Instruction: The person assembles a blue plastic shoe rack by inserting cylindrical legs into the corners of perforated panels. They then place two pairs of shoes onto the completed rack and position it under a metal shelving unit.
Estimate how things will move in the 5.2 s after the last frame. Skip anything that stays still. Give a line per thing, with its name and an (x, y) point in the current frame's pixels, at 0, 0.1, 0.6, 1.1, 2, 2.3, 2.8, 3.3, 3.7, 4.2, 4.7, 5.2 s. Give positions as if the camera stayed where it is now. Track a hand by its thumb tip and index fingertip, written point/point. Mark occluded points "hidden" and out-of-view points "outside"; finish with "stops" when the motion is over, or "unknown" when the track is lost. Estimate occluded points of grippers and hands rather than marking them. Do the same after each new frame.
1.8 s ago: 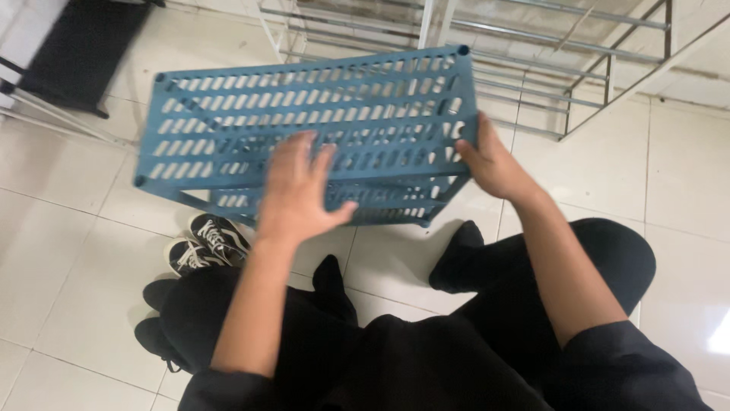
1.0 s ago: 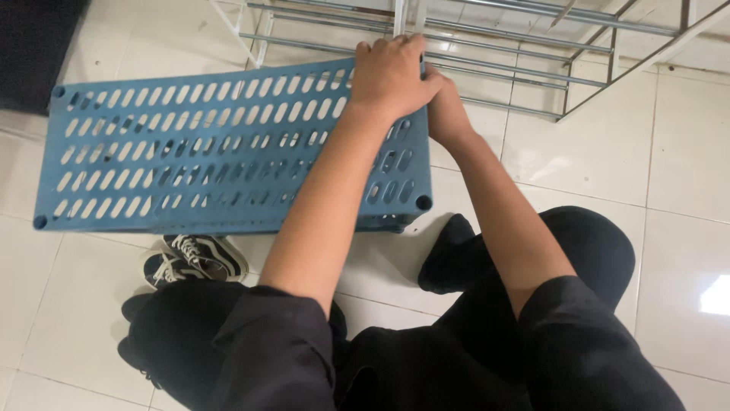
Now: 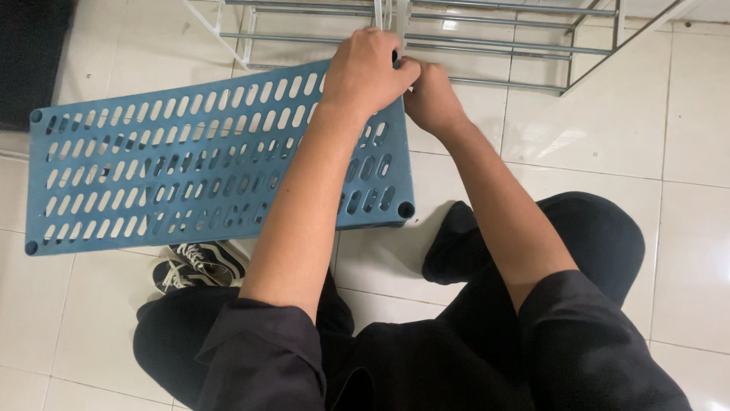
blue plastic shoe rack: (222, 162) (221, 163) (222, 157) (240, 153) (244, 163) (258, 185) (258, 191) (244, 184) (235, 185) stops
black canvas sneaker with cream stripe: (180, 276) (180, 276) (180, 276) (180, 276) (180, 276) (180, 276) (180, 276) (180, 276) (180, 276) (193, 298) (127, 360) outside
black canvas sneaker with cream stripe: (212, 260) (212, 260) (212, 260) (212, 260) (212, 260) (212, 260) (212, 260) (212, 260) (212, 260) (206, 268) (132, 327) outside
left hand: (409, 62)/(390, 60) (408, 64)/(388, 61) (381, 57)/(367, 44) (366, 75)/(348, 64) (353, 121)/(318, 92) (324, 215)/(290, 176) (255, 231)/(247, 200) (166, 289)/(133, 280) (258, 296)/(222, 276) (249, 292)/(234, 295) (199, 369)/(170, 373) outside
right hand: (401, 88)/(398, 78) (402, 84)/(398, 76) (401, 35)/(391, 60) (382, 30)/(399, 52) (397, 29)/(404, 42) (380, 216)/(377, 165) (380, 189)/(365, 155) (368, 131)/(345, 117) (278, 267)/(253, 263) (259, 287)/(236, 281) (197, 360)/(164, 349) outside

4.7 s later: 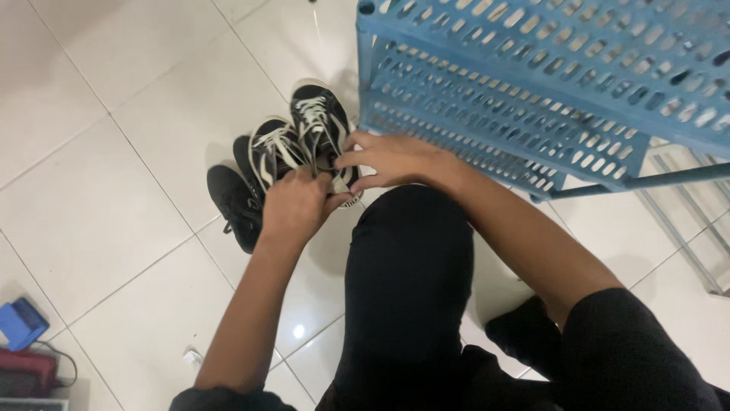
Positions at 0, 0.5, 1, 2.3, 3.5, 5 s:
black canvas sneaker with cream stripe: (275, 155) (218, 96) outside (641, 6) hidden outside
black canvas sneaker with cream stripe: (323, 131) (288, 56) outside outside hidden outside
black running shoe with white sole: (235, 205) (235, 205) (235, 205) (235, 205) (271, 193) outside
black running shoe with white sole: (245, 160) (245, 160) (245, 160) (245, 160) (304, 167) outside
left hand: (348, 202)/(322, 189) (347, 189)/(297, 162) (580, 110)/(575, 49) (605, 111)/(615, 67) (327, 216)/(312, 204) outside
right hand: (355, 194)/(336, 167) (361, 175)/(335, 133) (620, 106)/(651, 46) (654, 109)/outside (339, 230)/(330, 214) (512, 52)/outside

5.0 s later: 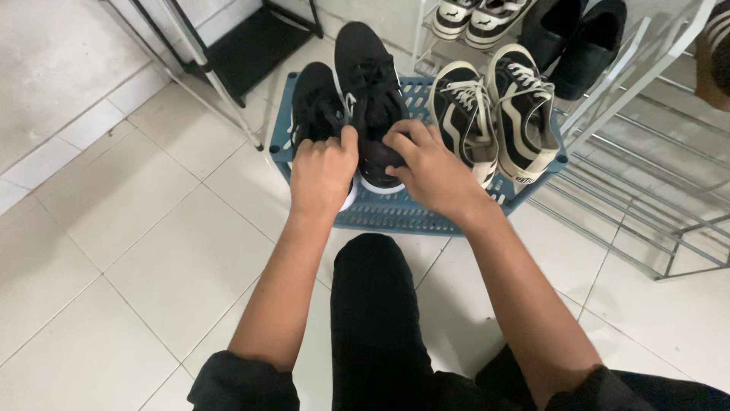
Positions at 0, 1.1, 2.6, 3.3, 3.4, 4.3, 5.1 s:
blue plastic shoe rack: (411, 160) (411, 160) (428, 166) (528, 195) (544, 208) (659, 246) (646, 230)
black canvas sneaker with cream stripe: (463, 120) (487, 127) (463, 139) (576, 180) (595, 198) outside outside
black canvas sneaker with cream stripe: (522, 112) (546, 117) (530, 147) (660, 197) (684, 220) outside outside
black running shoe with white sole: (318, 120) (352, 131) (352, 131) (455, 154) (474, 164) (609, 182) (650, 178)
black running shoe with white sole: (372, 105) (408, 128) (408, 128) (515, 159) (532, 174) (676, 212) outside
left hand: (342, 145)/(343, 146) (503, 217)/(509, 161) (310, 151)/(288, 145) (377, 165)/(376, 163) (397, 170)/(393, 166) (534, 192)/(530, 173) (565, 195)/(579, 176)
right hand: (392, 176)/(387, 143) (514, 181)/(557, 138) (549, 201)/(567, 175) (671, 273)/(702, 249) (694, 290)/outside outside (665, 306)/(719, 311)

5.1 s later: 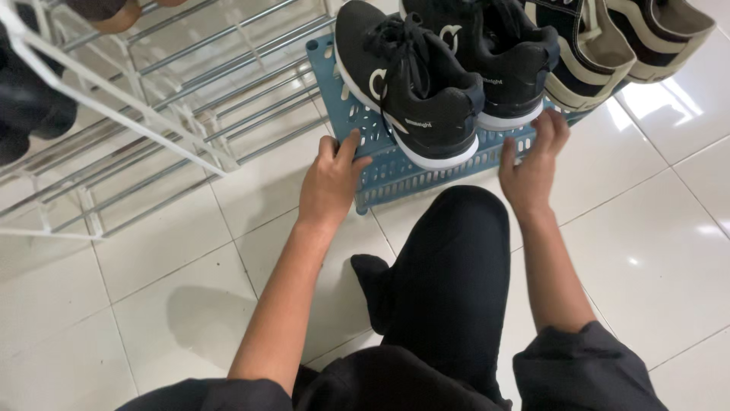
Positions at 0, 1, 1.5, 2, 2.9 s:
blue plastic shoe rack: (445, 114) (423, 79) (427, 99) (417, 95) (440, 68)
black canvas sneaker with cream stripe: (576, 51) (584, 17) (588, 64) (576, 51) outside
black canvas sneaker with cream stripe: (656, 32) (652, 9) (649, 63) (637, 26) outside
black running shoe with white sole: (405, 86) (395, 34) (416, 56) (418, 53) (412, 18)
black running shoe with white sole: (490, 55) (493, 14) (512, 55) (514, 51) outside
left hand: (369, 161)/(356, 133) (356, 111)/(344, 80) (364, 116)/(360, 72) (357, 110)/(363, 75) (324, 159)/(289, 129)
right hand: (510, 141)/(541, 114) (486, 89)/(521, 59) (547, 52)/(544, 38) (538, 46)/(529, 31) (446, 123)/(459, 102)

